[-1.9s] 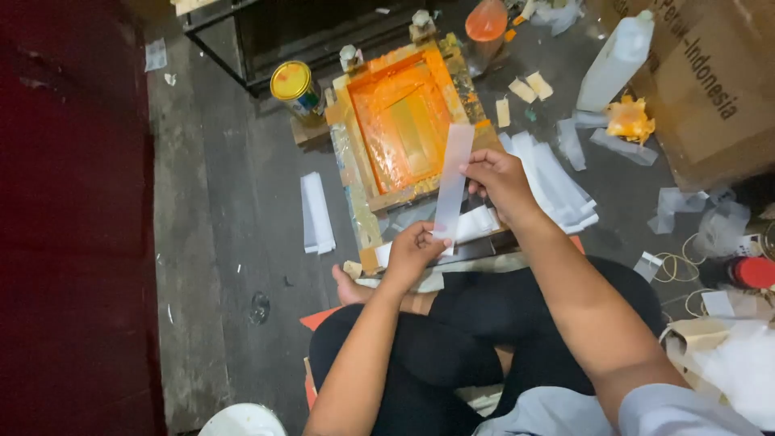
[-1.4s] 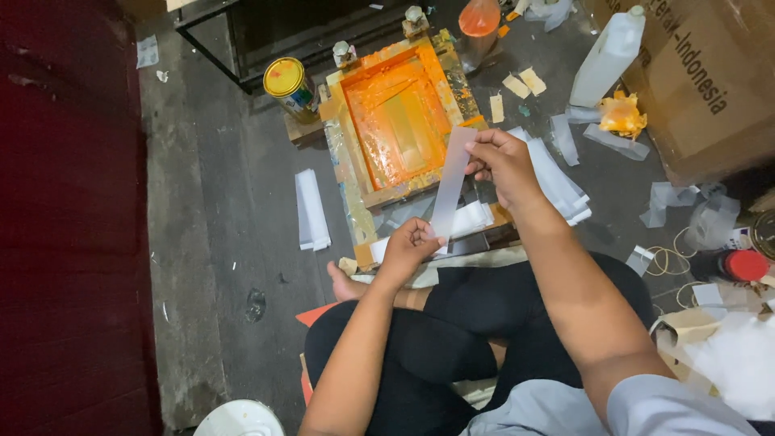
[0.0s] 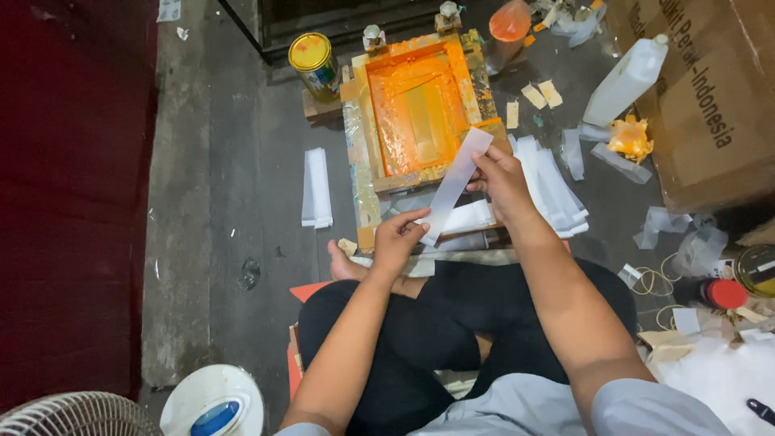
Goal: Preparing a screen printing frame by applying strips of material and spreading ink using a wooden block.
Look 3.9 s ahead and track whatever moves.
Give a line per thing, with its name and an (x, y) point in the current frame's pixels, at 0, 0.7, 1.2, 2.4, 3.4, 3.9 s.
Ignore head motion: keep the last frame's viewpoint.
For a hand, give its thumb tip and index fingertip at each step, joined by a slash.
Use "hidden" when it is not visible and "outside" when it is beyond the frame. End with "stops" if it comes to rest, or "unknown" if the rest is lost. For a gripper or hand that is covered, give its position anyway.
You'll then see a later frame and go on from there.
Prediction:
translucent plastic strip: (457, 185) (442, 171) (437, 171) (460, 185) (437, 173) (444, 184)
right hand: (477, 155)/(469, 151) (439, 205)/(434, 175) (441, 207)/(435, 177) (488, 146)/(486, 148) (433, 212)/(427, 183) (457, 150)/(454, 136)

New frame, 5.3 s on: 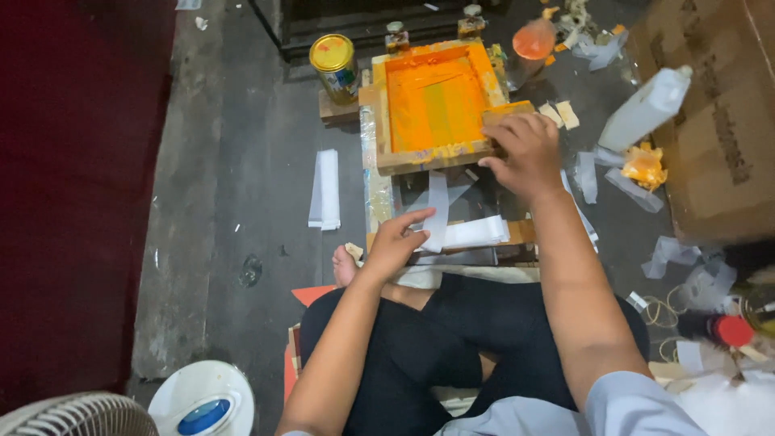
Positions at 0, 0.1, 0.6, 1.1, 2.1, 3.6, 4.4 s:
translucent plastic strip: (437, 211) (439, 197) (441, 159) (445, 163) (445, 165) hidden hidden
orange-inked wooden screen frame: (437, 107) (439, 97) (431, 83) (435, 81) (435, 90) (431, 121) (427, 118)
wooden squeegee block: (509, 119) (513, 103) (516, 73) (523, 69) (515, 86) (442, 101) (435, 172)
left hand: (426, 235)/(431, 214) (428, 231)/(434, 205) (443, 200)/(435, 178) (462, 228)/(447, 200) (436, 239)/(431, 212) (390, 192)/(391, 198) (392, 191)/(391, 196)
right hand: (483, 164)/(484, 131) (485, 148)/(486, 118) (484, 113)/(482, 93) (487, 111)/(486, 91) (481, 135)/(486, 101) (448, 111)/(433, 103) (447, 184)/(443, 186)

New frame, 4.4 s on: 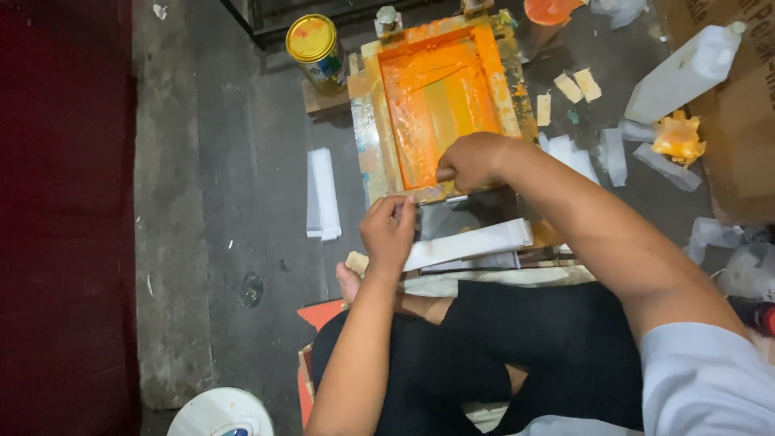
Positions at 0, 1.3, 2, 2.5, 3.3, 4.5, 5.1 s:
orange-inked wooden screen frame: (441, 109) (430, 115) (428, 117) (419, 114) (426, 111) (425, 107) (435, 113)
wooden squeegee block: (458, 174) (429, 94) (446, 172) (428, 84) (437, 131) (426, 96) (455, 168)
left hand: (410, 199)/(410, 206) (400, 198)/(398, 202) stops
right hand: (470, 183)/(464, 184) (432, 108)/(429, 100) (456, 185)/(444, 177) (437, 101)/(422, 81) (445, 144)/(434, 136) (428, 116)/(422, 103) (464, 180)/(442, 166)

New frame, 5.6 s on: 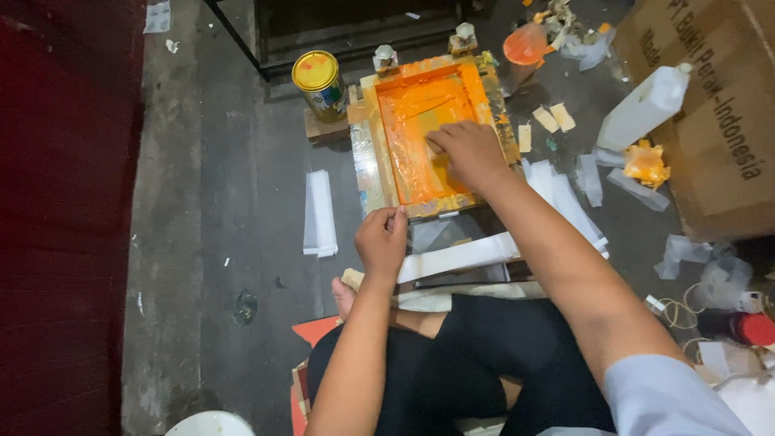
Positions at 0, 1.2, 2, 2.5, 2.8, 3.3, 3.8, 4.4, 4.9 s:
translucent plastic strip: hidden hidden hidden hidden hidden (458, 198) (447, 178) (446, 183) (467, 216)
orange-inked wooden screen frame: (434, 137) (426, 138) (439, 141) (440, 135) (443, 134) (443, 115) stops
wooden squeegee block: (443, 143) (426, 121) (517, 169) (508, 170) (508, 173) (520, 129) (520, 110) (521, 110) (521, 119)
left hand: (400, 210)/(401, 218) (400, 208)/(402, 217) (407, 220)/(409, 229) (417, 230)/(415, 235) (424, 235)/(421, 238) (453, 244)/(447, 234) (453, 221)/(454, 192) (439, 221)/(445, 205) (424, 238)/(434, 225)
right hand: (449, 159)/(432, 139) (430, 147)/(418, 121) (522, 188)/(502, 161) (498, 204)/(485, 166) (494, 201)/(486, 167) (500, 171)/(501, 143) (500, 153)/(503, 118) (499, 152)/(503, 117) (502, 160)/(504, 130)

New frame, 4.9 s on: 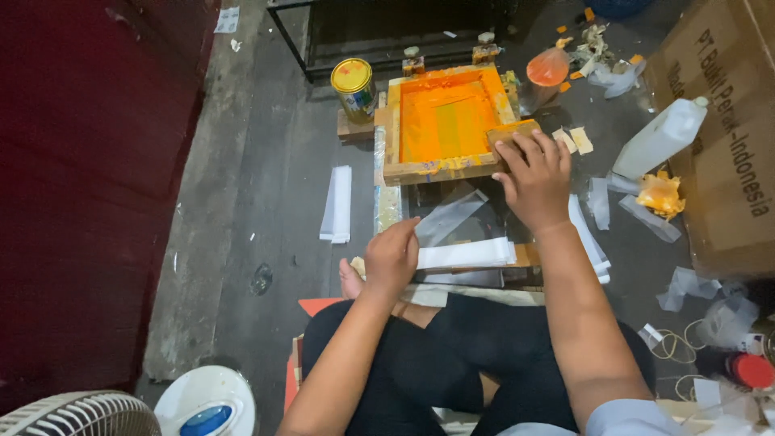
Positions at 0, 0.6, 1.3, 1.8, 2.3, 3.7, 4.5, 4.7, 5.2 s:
translucent plastic strip: (449, 216) (452, 223) (457, 194) (459, 204) (465, 201) (458, 196) (455, 189) (460, 199) (458, 198)
orange-inked wooden screen frame: (448, 122) (452, 143) stops
wooden squeegee block: (512, 136) (514, 174) (515, 181) stops
left hand: (411, 232)/(420, 221) (402, 233)/(403, 224) (423, 228)/(421, 225) (430, 237)/(429, 234) (426, 234)/(428, 236) (427, 240)/(423, 230) (429, 237)/(422, 226) (431, 243)/(425, 232) (422, 237)/(419, 225)
right hand: (495, 173)/(498, 145) (502, 211)/(488, 179) (449, 202)/(447, 202) (490, 172)/(488, 169) (494, 165)/(493, 154) (482, 173)/(480, 164) (458, 202)/(459, 187) (477, 183)/(479, 176) (499, 167)/(498, 165)

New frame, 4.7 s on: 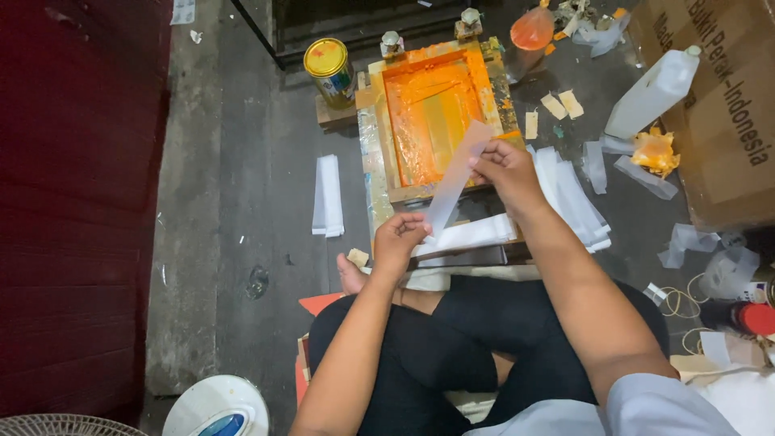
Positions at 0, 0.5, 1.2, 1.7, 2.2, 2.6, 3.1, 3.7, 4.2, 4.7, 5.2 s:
translucent plastic strip: (457, 180) (455, 181) (307, 183) (311, 188) (320, 189) (312, 193) (336, 213) hidden hidden hidden hidden
left hand: (432, 229)/(423, 218) (421, 224)/(416, 212) (310, 235)/(307, 223) (317, 228)/(312, 220) (325, 227)/(318, 218) (319, 224)/(309, 215) (416, 234)/(408, 219) (445, 258)/(441, 235) stops
right hand: (473, 162)/(474, 154) (494, 142)/(493, 140) (324, 144)/(320, 137) (324, 156)/(319, 152) (325, 165)/(335, 151) (312, 188)/(310, 164) (480, 196)/(477, 173) (512, 237)/(505, 221) (504, 243)/(495, 223) stops

